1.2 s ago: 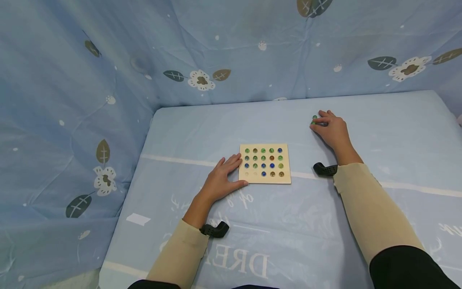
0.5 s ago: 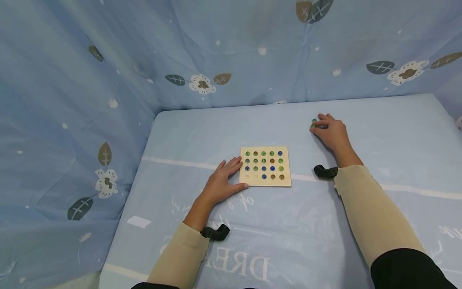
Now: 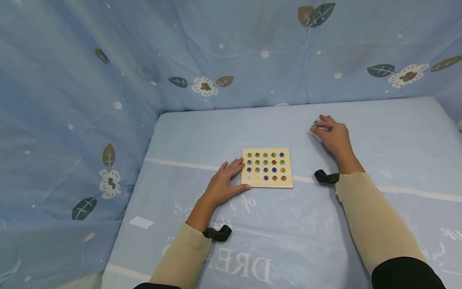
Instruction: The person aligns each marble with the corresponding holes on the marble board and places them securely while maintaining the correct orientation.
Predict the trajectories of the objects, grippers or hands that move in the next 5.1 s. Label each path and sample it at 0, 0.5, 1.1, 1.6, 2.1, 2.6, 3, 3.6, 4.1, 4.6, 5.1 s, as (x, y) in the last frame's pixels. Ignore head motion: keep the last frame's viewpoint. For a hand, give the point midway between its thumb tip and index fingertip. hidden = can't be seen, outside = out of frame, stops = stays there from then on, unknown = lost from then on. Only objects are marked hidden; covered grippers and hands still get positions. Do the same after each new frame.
green glass marble: (313, 127) (292, 137) (266, 159) (258, 173) (257, 176) stops
right hand: (312, 126) (289, 137) (264, 160) (255, 174) (254, 177) (255, 178) unknown

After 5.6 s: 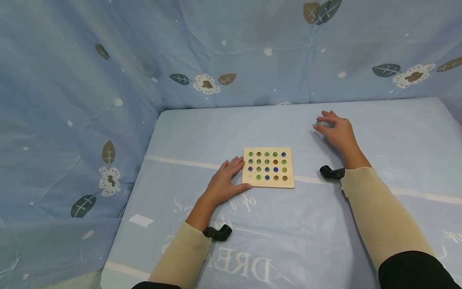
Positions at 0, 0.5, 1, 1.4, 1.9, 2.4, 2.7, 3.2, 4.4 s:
green glass marble: (318, 123) (318, 123) (318, 123) (317, 124) (314, 124) (282, 140) (266, 152) (251, 171) (250, 175)
right hand: (315, 121) (316, 121) (316, 123) (316, 123) (313, 123) (280, 139) (263, 152) (247, 173) (246, 176)

